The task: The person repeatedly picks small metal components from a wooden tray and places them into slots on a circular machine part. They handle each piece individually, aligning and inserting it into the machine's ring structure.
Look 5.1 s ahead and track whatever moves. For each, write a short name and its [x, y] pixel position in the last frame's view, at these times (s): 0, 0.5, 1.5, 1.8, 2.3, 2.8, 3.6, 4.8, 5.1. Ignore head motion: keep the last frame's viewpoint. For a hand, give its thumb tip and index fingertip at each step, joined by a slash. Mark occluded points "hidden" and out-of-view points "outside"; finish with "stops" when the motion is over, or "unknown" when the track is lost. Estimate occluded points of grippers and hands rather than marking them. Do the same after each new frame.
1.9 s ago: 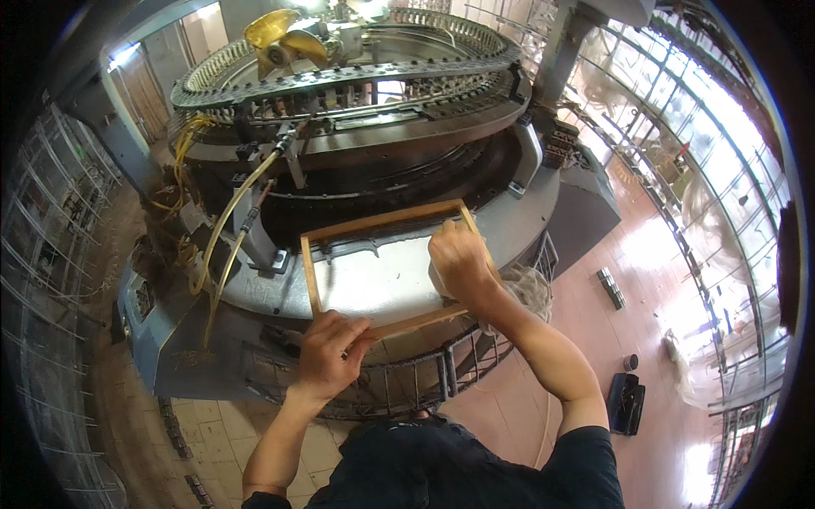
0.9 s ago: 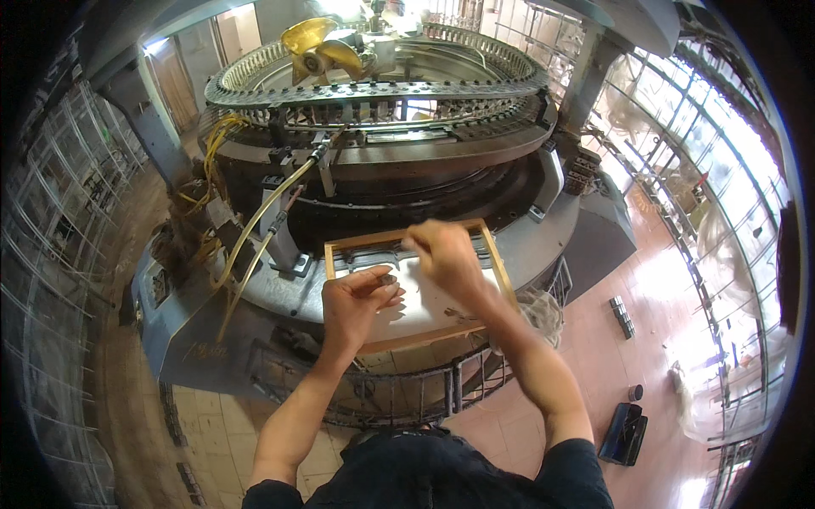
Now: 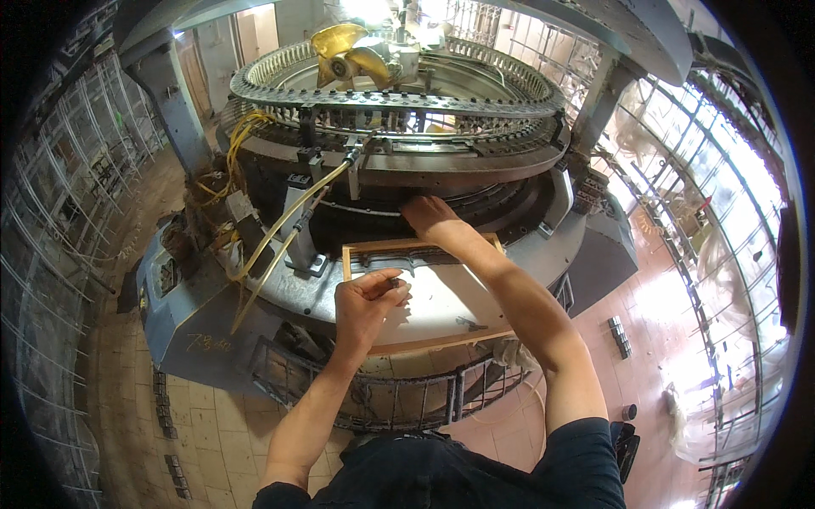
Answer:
small stack of thin metal sinker plates: [395, 282] [390, 282] [391, 282] [389, 282] [402, 291] [411, 293] [384, 293] [417, 306] [425, 303]
left hand: [404, 287]/[401, 273] [399, 285]/[398, 271] [400, 285]/[398, 270] [400, 285]/[398, 271] [408, 295]/[397, 292] [413, 301]/[407, 298] [390, 297]/[388, 285] [420, 311]/[422, 298] [427, 309]/[429, 296]
right hand: [418, 222]/[413, 218] [418, 223]/[410, 216] [408, 219]/[400, 214] [413, 220]/[401, 214] [418, 286]/[414, 276] [418, 295]/[416, 282] [449, 273]/[453, 270] [489, 279]/[483, 260] [486, 281]/[480, 263]

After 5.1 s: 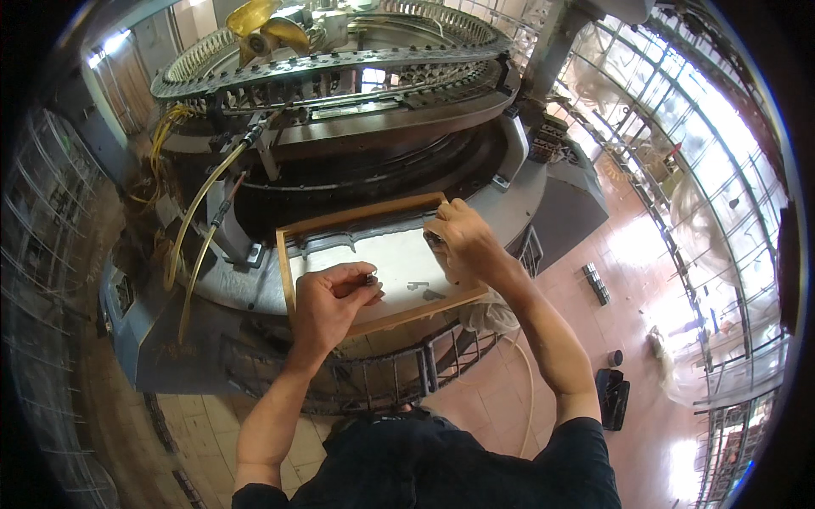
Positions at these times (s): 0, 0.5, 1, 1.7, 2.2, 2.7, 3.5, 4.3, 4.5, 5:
small stack of thin metal sinker plates: [371, 280] [373, 277] [388, 263] [400, 245] [415, 234] [407, 222] [398, 226] [395, 247] [396, 225] [383, 215]
left hand: [374, 286]/[375, 271] [378, 283]/[381, 270] [394, 270]/[395, 257] [407, 254]/[405, 243] [417, 241]/[407, 228] [407, 232]/[401, 222] [396, 233]/[387, 225] [392, 255]/[381, 246] [389, 230]/[379, 226] [386, 223]/[378, 218]
right hand: [440, 245]/[430, 227] [440, 239]/[434, 227] [434, 242]/[431, 235] [428, 244]/[435, 241] [435, 222]/[429, 217] [418, 218]/[415, 208] [408, 221]/[402, 211] [409, 221]/[408, 217] [410, 213]/[409, 211] [392, 218]/[392, 211]

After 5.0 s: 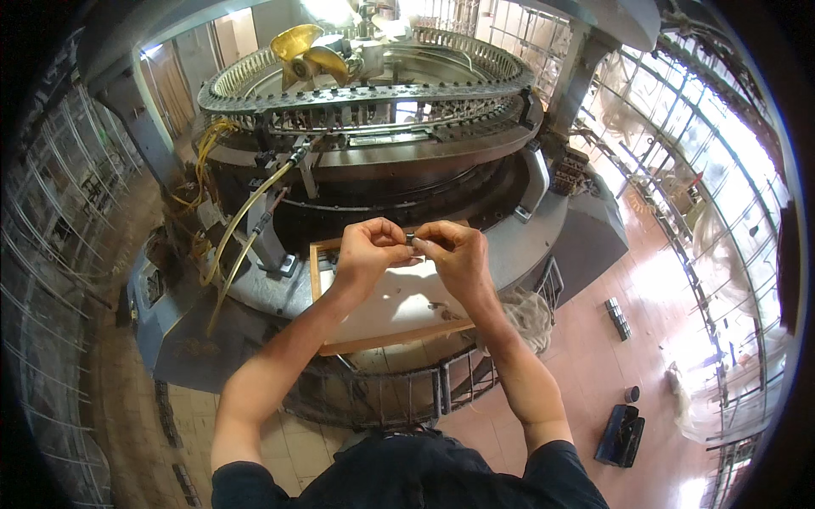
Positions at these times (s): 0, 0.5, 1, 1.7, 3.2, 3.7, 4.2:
small stack of thin metal sinker plates: [410, 238] [405, 205] hidden hidden hidden hidden hidden
left hand: [412, 245]/[405, 240] [410, 214]/[404, 210] [403, 133]/[400, 128] [388, 113]/[418, 90] [384, 115]/[430, 89] [384, 120]/[435, 89] [386, 119]/[436, 88]
right hand: [418, 241]/[418, 234] [408, 205]/[405, 197] [401, 122]/[397, 116] [395, 135]/[396, 129] [383, 130]/[402, 125] stops

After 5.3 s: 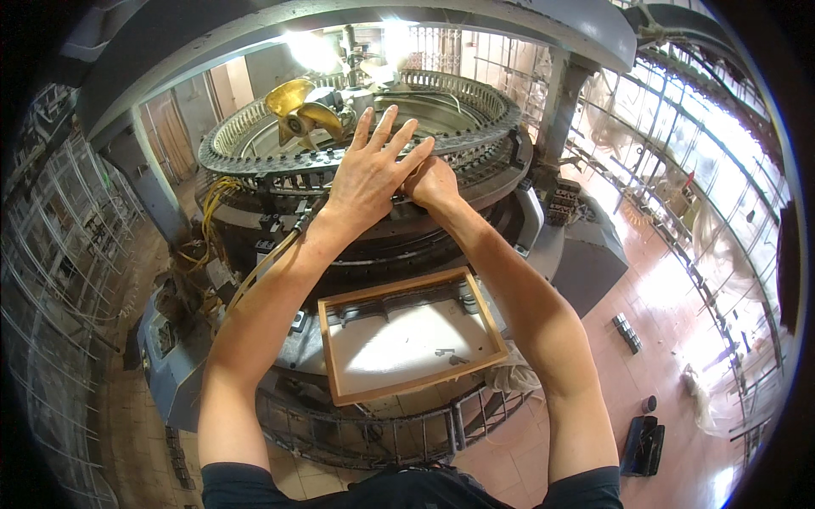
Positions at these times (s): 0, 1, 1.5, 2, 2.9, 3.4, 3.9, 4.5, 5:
right hand: [390, 177]/[403, 173] [395, 174]/[405, 170] [394, 175]/[407, 172] [397, 173]/[409, 168] [399, 172]/[409, 168] [400, 176]/[410, 171] [402, 173]/[412, 165] [406, 173]/[412, 162] [408, 176]/[414, 167]

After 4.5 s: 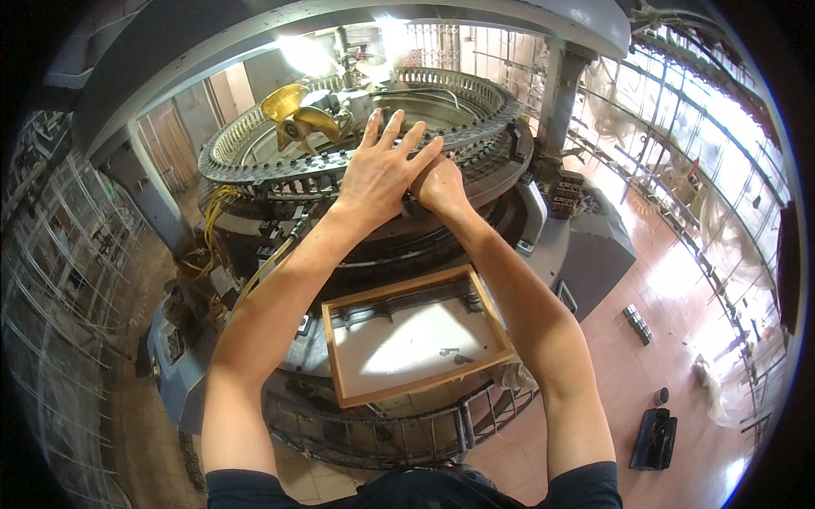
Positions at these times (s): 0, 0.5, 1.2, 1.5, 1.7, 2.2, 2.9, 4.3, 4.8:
left hand: [394, 179]/[438, 139] [394, 180]/[440, 137] [396, 179]/[437, 138] [396, 181]/[439, 136] [398, 179]/[440, 134] [397, 178]/[437, 132] [397, 172]/[433, 131] [391, 203]/[396, 179] [392, 205]/[395, 183]

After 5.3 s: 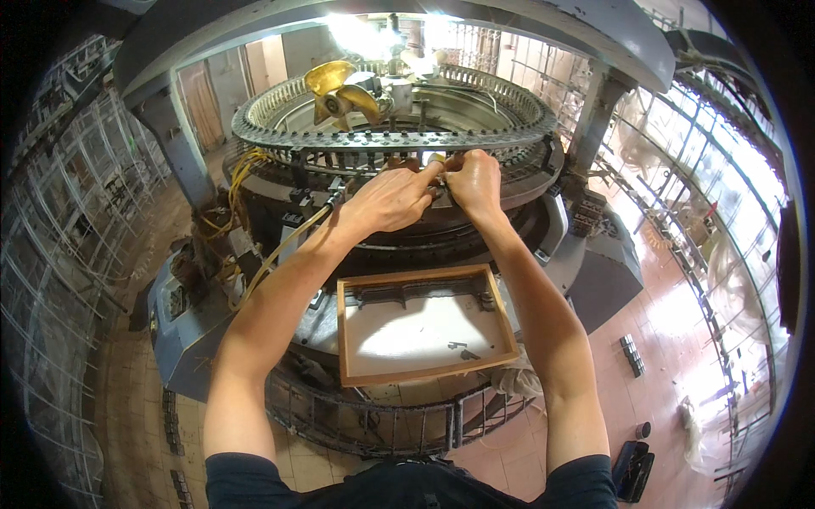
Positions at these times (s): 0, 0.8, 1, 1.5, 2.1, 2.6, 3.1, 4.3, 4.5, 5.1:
small stack of thin metal sinker plates: [441, 179] [465, 173] [464, 176] [461, 176] [458, 176] [456, 174] [458, 174] [417, 249] [424, 254] [400, 261]
left hand: [426, 193]/[431, 175] [430, 192]/[436, 173] [430, 189]/[434, 170] [426, 189]/[430, 170] [407, 192]/[409, 170] [436, 184]/[431, 168] [386, 189]/[385, 165] [416, 251]/[413, 239] [422, 255]/[422, 241] [397, 261]/[398, 250]
right hand: [444, 170]/[448, 164] [470, 166]/[473, 160] [470, 166]/[470, 160] [466, 170]/[467, 163] [470, 173]/[462, 164] [467, 171]/[462, 165] [469, 172]/[461, 162] [426, 262]/[426, 265] [431, 261]/[434, 261] [452, 209]/[451, 211]

